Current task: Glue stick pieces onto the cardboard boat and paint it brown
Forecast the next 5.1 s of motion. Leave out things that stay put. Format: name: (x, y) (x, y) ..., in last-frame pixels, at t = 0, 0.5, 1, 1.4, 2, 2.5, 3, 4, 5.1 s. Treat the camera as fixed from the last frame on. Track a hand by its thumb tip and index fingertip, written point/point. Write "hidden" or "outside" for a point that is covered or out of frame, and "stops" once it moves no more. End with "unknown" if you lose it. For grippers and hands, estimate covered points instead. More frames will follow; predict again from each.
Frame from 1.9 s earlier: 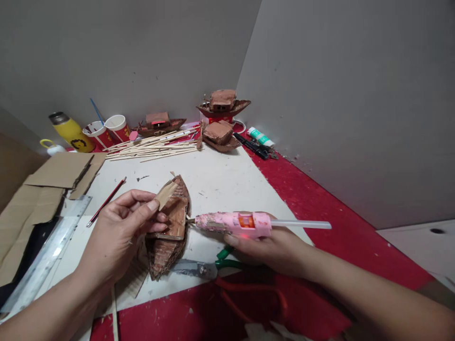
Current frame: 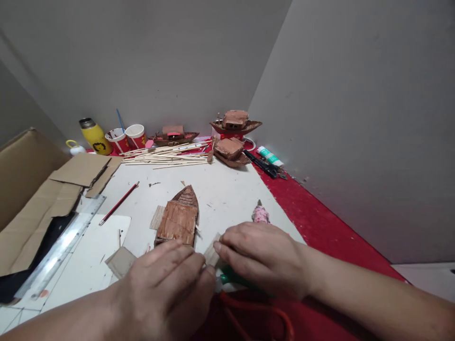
brown cardboard boat: (178, 221) (182, 219) (181, 214) (181, 214) (180, 213) (178, 212) (178, 212) (175, 211) (170, 224)
small ribbed cardboard piece: (213, 252) (202, 227) (195, 222) (193, 222) (193, 222) (192, 222) stops
left hand: (196, 285)/(216, 276) (172, 246)/(186, 240) (170, 239)/(183, 235) (169, 239)/(184, 231) (169, 237)/(184, 232) (169, 236)/(183, 231) (168, 236)/(183, 231) (167, 236)/(181, 231) (117, 222)/(120, 213)
right hand: (224, 252)/(215, 253) (210, 225)/(205, 225) (203, 222)/(200, 222) (202, 222)/(199, 221) (202, 222)/(198, 222) (201, 222)/(198, 222) (197, 222)/(194, 220) (196, 219)/(192, 218) (204, 227)/(202, 222)

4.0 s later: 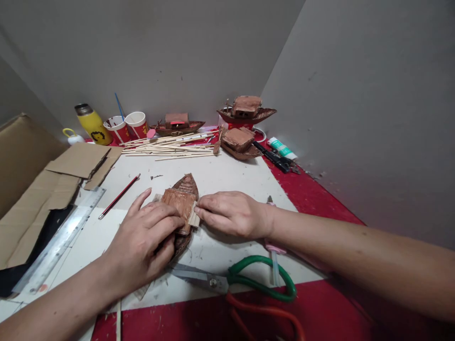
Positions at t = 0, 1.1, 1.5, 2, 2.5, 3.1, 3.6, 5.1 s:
brown cardboard boat: (179, 207) (173, 221) (173, 223) (171, 220) (129, 308) (133, 314) (141, 312) (91, 260)
small ribbed cardboard piece: (194, 216) (196, 216) (197, 216) (204, 203) (183, 261) (185, 313) (187, 300) (133, 229)
left hand: (170, 234)/(185, 229) (116, 218)/(119, 208) (154, 232)/(151, 217) (152, 258)/(153, 232) (104, 246)/(154, 236) (103, 265)/(144, 261) (108, 265)/(152, 248) (54, 239)/(96, 213)
right hand: (202, 216)/(198, 215) (211, 226)/(209, 220) (182, 256)/(179, 240) (183, 285)/(184, 232) unknown

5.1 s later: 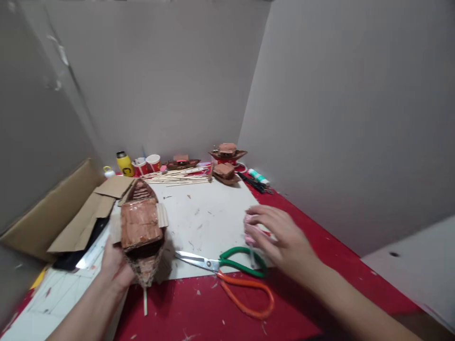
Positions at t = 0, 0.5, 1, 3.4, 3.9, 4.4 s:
brown cardboard boat: (141, 229) (134, 228) (135, 235) (80, 219) (104, 219) (125, 219)
pink hot glue gun: (250, 229) (254, 235) (253, 234) hidden hidden (259, 223)
small ribbed cardboard piece: (162, 215) (155, 213) (159, 223) (100, 192) (124, 199) (146, 205)
red paper cup of brown paint: (140, 166) (140, 166) (140, 166) (143, 165) (177, 205) (178, 204)
blue paintbrush: (144, 153) (144, 153) (144, 153) (139, 154) (171, 191) (173, 190)
left hand: (123, 217)/(143, 206) (119, 215)/(145, 205) (128, 222)/(151, 213) (56, 229)/(82, 208) unknown
right hand: (250, 227)/(248, 226) (256, 238)/(255, 231) (266, 244)/(257, 231) (141, 170)/(142, 165) (180, 209)/(178, 210) unknown

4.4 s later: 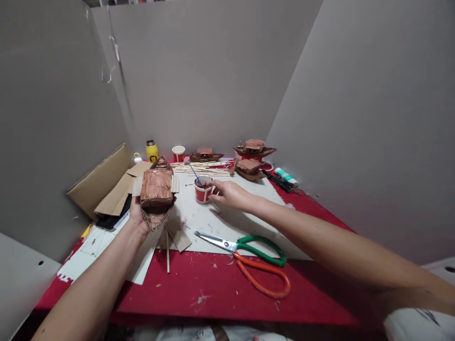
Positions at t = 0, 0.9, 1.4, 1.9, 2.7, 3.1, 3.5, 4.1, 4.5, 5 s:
brown cardboard boat: (156, 192) (159, 203) (160, 208) (170, 208) (178, 214) stops
small ribbed cardboard piece: (175, 184) (176, 198) (177, 205) (188, 203) (196, 210) (199, 213) stops
blue paintbrush: (198, 173) (206, 169) (203, 172) (217, 165) (228, 177) (222, 184) (223, 180) (223, 179) (225, 183) (227, 182)

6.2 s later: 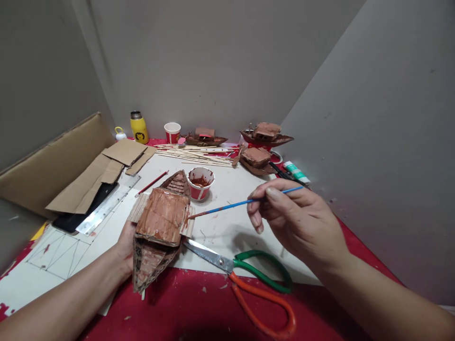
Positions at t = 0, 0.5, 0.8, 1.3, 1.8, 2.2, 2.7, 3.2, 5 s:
blue paintbrush: (243, 203) (249, 201) (250, 219) (258, 213) (263, 223) (263, 221) (261, 203) (252, 168) (230, 180)
left hand: (155, 208)/(173, 211) (149, 209)/(166, 211) (150, 211)/(169, 209) (147, 208)/(164, 211) (148, 208)/(168, 211) (147, 209)/(163, 211) (145, 206)/(165, 206) (148, 208)/(165, 205) unknown
right hand: (267, 191)/(255, 199) (274, 191)/(258, 197) (276, 210)/(261, 213) (282, 212)/(266, 211) (283, 219)/(267, 218) (284, 218)/(266, 220) (282, 197)/(267, 201) (261, 162)/(255, 170) (235, 176)/(234, 178)

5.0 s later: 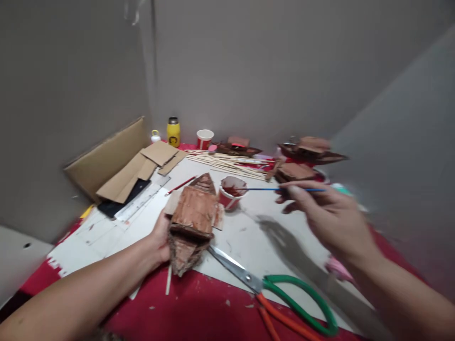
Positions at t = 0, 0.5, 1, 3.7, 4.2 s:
blue paintbrush: (277, 189) (281, 185) (280, 186) (272, 231) (282, 224)
right hand: (285, 186)/(281, 189) (305, 179)/(300, 184) (296, 184)/(303, 191) (300, 217)/(287, 227) (307, 218)/(294, 223)

